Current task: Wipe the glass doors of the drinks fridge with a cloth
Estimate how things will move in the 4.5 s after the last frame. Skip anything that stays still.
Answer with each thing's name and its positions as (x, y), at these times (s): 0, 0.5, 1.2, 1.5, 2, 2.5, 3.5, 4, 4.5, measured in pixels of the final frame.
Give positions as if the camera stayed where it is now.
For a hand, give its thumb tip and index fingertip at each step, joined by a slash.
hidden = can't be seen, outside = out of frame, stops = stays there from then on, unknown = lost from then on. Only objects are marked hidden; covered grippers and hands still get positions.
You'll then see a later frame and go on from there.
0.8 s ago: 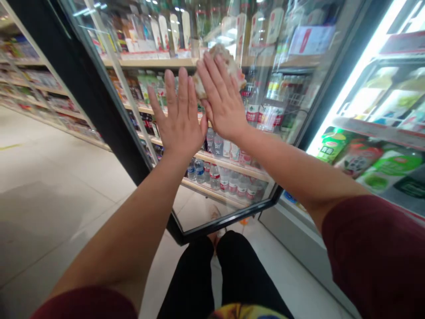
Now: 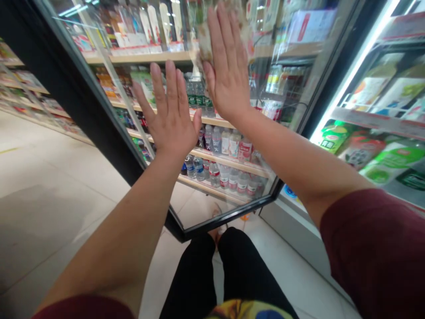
patterned cleaning cloth: (224, 37) (263, 59) (295, 68) (282, 134) (263, 128) (239, 116) (219, 61) (240, 41) (277, 46)
right hand: (206, 50)/(204, 9) (251, 65)/(254, 31) (292, 69)/(305, 47) (278, 133)/(283, 114) (250, 134)/(251, 112) (227, 132)/(222, 106) (208, 79)/(195, 44) (225, 55)/(225, 16) (264, 55)/(280, 26)

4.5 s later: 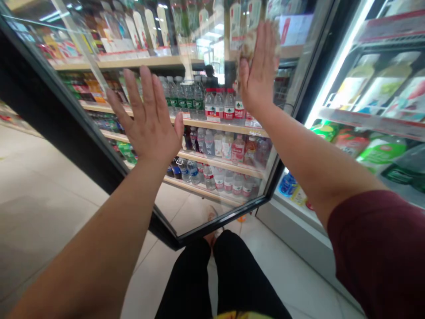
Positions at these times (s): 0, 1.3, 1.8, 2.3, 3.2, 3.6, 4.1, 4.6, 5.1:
patterned cleaning cloth: (258, 51) (276, 106) (255, 103) (207, 97) (173, 116) (182, 133) (157, 92) (121, 45) (132, 52)
left hand: (188, 117)/(157, 75) (189, 116)/(159, 75) (186, 117)/(157, 72) (183, 115)/(159, 76) (185, 129)/(186, 116) (204, 153)/(200, 121) (186, 119)/(199, 84) (169, 89)/(180, 49) (171, 95)/(172, 48)
right hand: (245, 60)/(260, 33) (266, 118)/(279, 96) (242, 121)/(249, 94) (193, 115)/(187, 88) (227, 126)/(222, 104) (226, 126)/(220, 105) stops

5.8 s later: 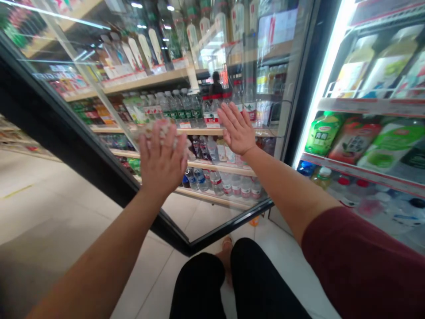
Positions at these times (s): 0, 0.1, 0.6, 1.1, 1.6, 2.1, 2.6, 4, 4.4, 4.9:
patterned cleaning cloth: (163, 142) (167, 149) (135, 153) (133, 124) (129, 85) (116, 82) (117, 69) (184, 78) (165, 62) outside
left hand: (185, 155)/(183, 132) (187, 161)/(188, 141) (167, 161)/(148, 137) (166, 144)/(147, 112) (173, 117)/(154, 76) (166, 112)/(141, 72) (168, 103)/(145, 55) (153, 115)/(114, 48) (134, 83)/(75, 13) (136, 83)/(79, 18)
right hand: (223, 131)/(215, 112) (224, 131)/(215, 112) (224, 132)/(217, 113) (226, 133)/(219, 114) (225, 132)/(217, 115) (224, 133)/(215, 116) (224, 133)/(216, 116) (194, 95)/(170, 77) (162, 85)/(146, 57) (150, 19)/outside

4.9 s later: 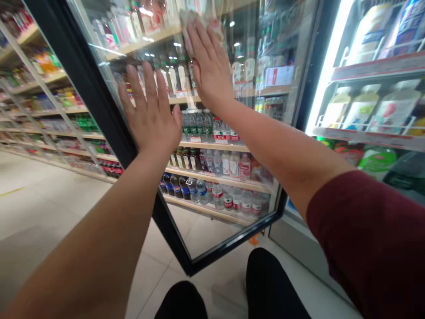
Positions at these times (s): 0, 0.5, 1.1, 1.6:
patterned cleaning cloth: (203, 37) (198, 62) (190, 79) (231, 63)
left hand: (187, 108)/(161, 70) (180, 114)/(159, 71) stops
right hand: (200, 70)/(188, 35) (189, 80)/(179, 55) (196, 101)/(178, 84) (224, 82)/(217, 60)

